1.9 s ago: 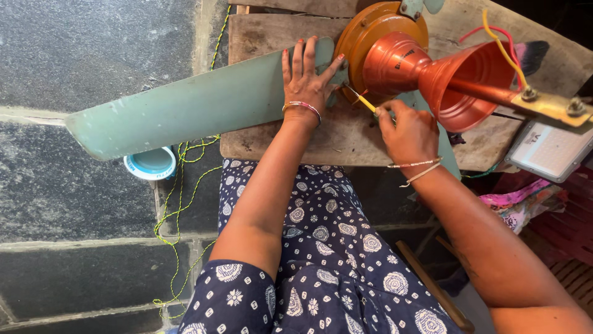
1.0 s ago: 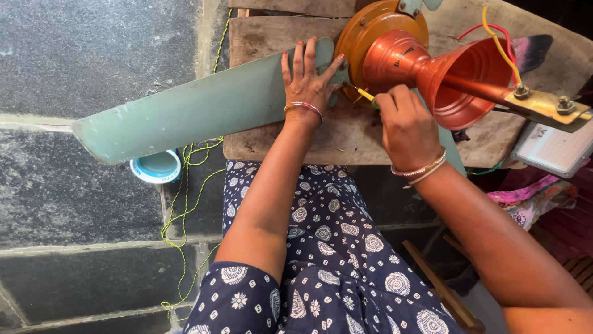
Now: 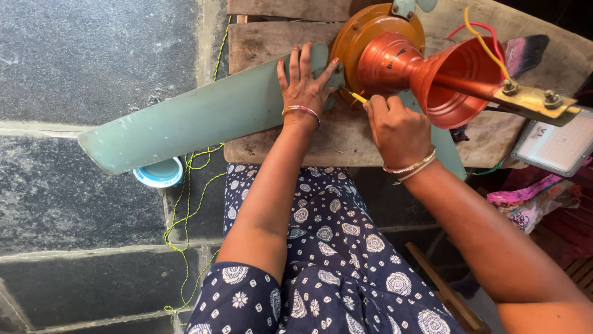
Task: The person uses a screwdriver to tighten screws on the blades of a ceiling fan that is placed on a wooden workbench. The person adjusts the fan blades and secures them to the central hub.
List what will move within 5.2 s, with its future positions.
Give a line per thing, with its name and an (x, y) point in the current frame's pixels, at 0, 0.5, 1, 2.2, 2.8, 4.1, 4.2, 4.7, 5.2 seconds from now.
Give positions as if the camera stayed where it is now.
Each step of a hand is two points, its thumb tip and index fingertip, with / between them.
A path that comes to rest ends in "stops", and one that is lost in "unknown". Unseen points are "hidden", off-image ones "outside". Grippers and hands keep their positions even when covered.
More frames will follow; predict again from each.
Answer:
yellow and green screwdriver: (370, 105) (370, 106) (366, 103) (361, 86) (359, 88) (353, 76) (353, 75) (356, 78) (344, 116)
right hand: (364, 105)/(377, 109) (366, 117)/(378, 112) (375, 115)/(368, 99) (365, 98)/(360, 83) (352, 96)/(367, 92) (353, 89)/(359, 67) (359, 90)/(349, 75) (352, 87)/(361, 77) (352, 97)/(346, 71)

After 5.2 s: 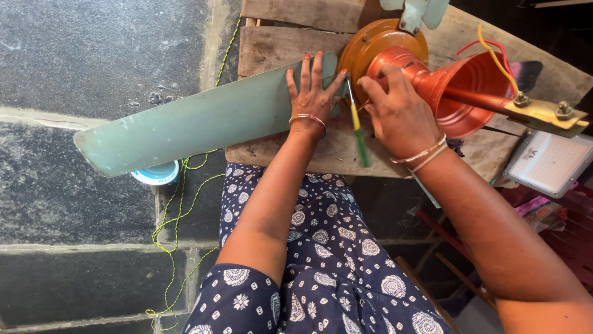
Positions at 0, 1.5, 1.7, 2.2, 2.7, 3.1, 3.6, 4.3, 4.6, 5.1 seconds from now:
yellow and green screwdriver: (358, 125) (374, 104) (374, 102) (371, 99) (367, 88) (367, 105) (408, 149) (468, 147) (474, 144) (475, 142)
three-blade ceiling fan with orange hub: (391, 72) (388, 68) (387, 67) (386, 67) (388, 66) (386, 69) (388, 67) (401, 77) (401, 77) (406, 81)
left hand: (337, 98)/(346, 71) (320, 102)/(339, 81) (319, 101)/(339, 81) (319, 102)/(338, 80) (321, 101)/(337, 78) (320, 103)/(338, 79) (317, 102)/(337, 77) (345, 124)/(345, 102) (376, 129)/(368, 128) (391, 122)/(385, 123)
right hand: (367, 107)/(363, 82) (374, 118)/(373, 103) (376, 115)/(373, 103) (378, 118)/(366, 100) (366, 95)/(370, 96) (373, 123)/(370, 99) (413, 165)/(416, 149) (470, 155)/(473, 146) (476, 152)/(479, 142) (477, 151)/(478, 141)

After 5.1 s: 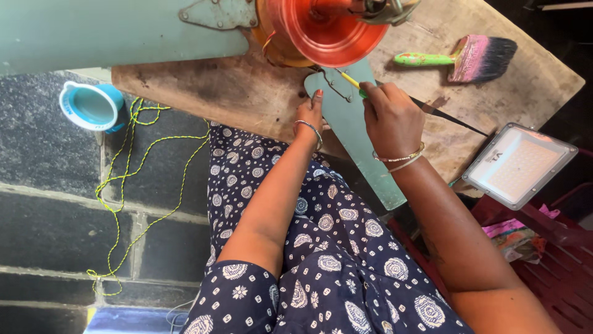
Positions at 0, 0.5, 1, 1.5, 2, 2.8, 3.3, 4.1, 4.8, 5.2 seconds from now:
yellow and green screwdriver: (360, 89) (354, 81) (344, 79) (345, 75) (349, 73) (346, 74) (354, 71) (352, 73) (364, 67) (365, 65)
right hand: (365, 102)/(362, 86) (362, 96)/(353, 77) (349, 91)/(345, 68) (345, 66)/(353, 59) (352, 69)/(357, 56) (346, 85)/(360, 70) (355, 78)/(363, 72) (352, 76)/(360, 66) (378, 85)/(365, 74) (365, 71)/(375, 64)

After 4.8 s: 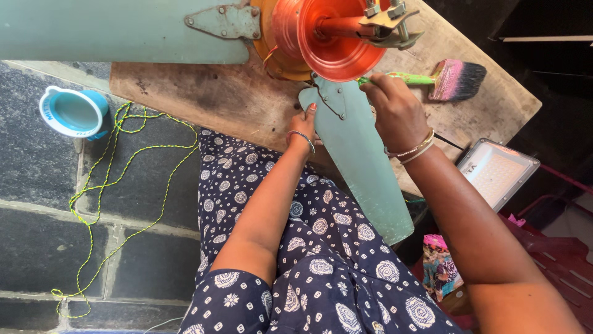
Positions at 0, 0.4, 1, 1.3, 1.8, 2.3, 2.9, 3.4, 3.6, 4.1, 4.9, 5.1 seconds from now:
yellow and green screwdriver: (362, 81) (361, 79) (364, 76) (366, 74) (363, 74) hidden hidden (357, 77) (355, 76) (355, 71) (349, 79) (350, 79)
right hand: (374, 97)/(363, 87) (360, 85)/(370, 79) (382, 91)/(367, 78) (377, 89)/(363, 78) (364, 72)/(371, 58) (365, 77)/(373, 67) (367, 78)/(371, 75) (368, 83)/(368, 75) (356, 85)/(367, 81) (371, 83)/(366, 72) (359, 88)/(358, 78) (351, 90)/(362, 82)

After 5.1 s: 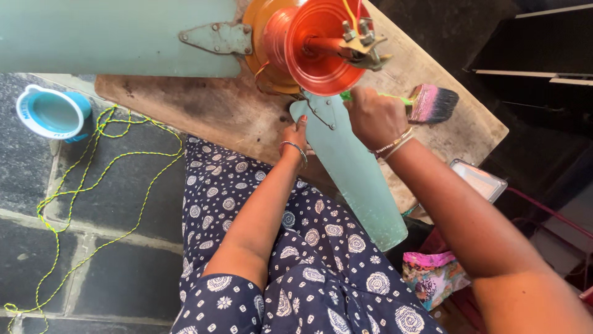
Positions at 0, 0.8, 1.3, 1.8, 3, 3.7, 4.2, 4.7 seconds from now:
yellow and green screwdriver: (347, 95) (347, 93) (348, 93) (357, 89) (353, 93) (359, 144) (363, 139) (385, 3)
three-blade ceiling fan with orange hub: (290, 44) (289, 43) (290, 47) (287, 46) (289, 45) (281, 53) (281, 53) (291, 35)
left hand: (304, 115)/(308, 122) (304, 116)/(306, 122) (304, 116)/(306, 123) (301, 115)/(304, 124) (301, 114)/(304, 123) (281, 121)/(272, 119) outside outside/(308, 0)
right hand: (347, 105)/(357, 99) (350, 94)/(362, 91) (351, 104)/(357, 94) (357, 89)/(370, 82) (360, 87)/(371, 96) (369, 156)/(368, 148) (375, 151)/(373, 143) (388, 25)/(397, 7)

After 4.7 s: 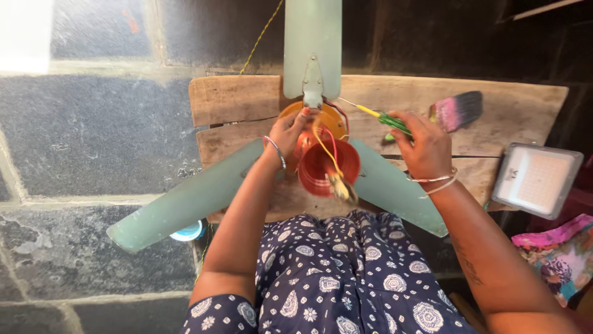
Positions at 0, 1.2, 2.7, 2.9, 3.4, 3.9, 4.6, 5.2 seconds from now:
yellow and green screwdriver: (381, 116) (350, 91) (348, 90) (341, 90) (341, 88) (342, 95) (341, 95) (346, 93)
left hand: (307, 109)/(317, 110) (309, 99)/(288, 77) stops
right hand: (390, 131)/(392, 116) (369, 106)/(350, 94) (356, 97)/(355, 85) (352, 98)/(347, 87) (351, 99)/(347, 85) (344, 98)/(355, 95) (340, 96)/(354, 96) (352, 98)/(364, 97)

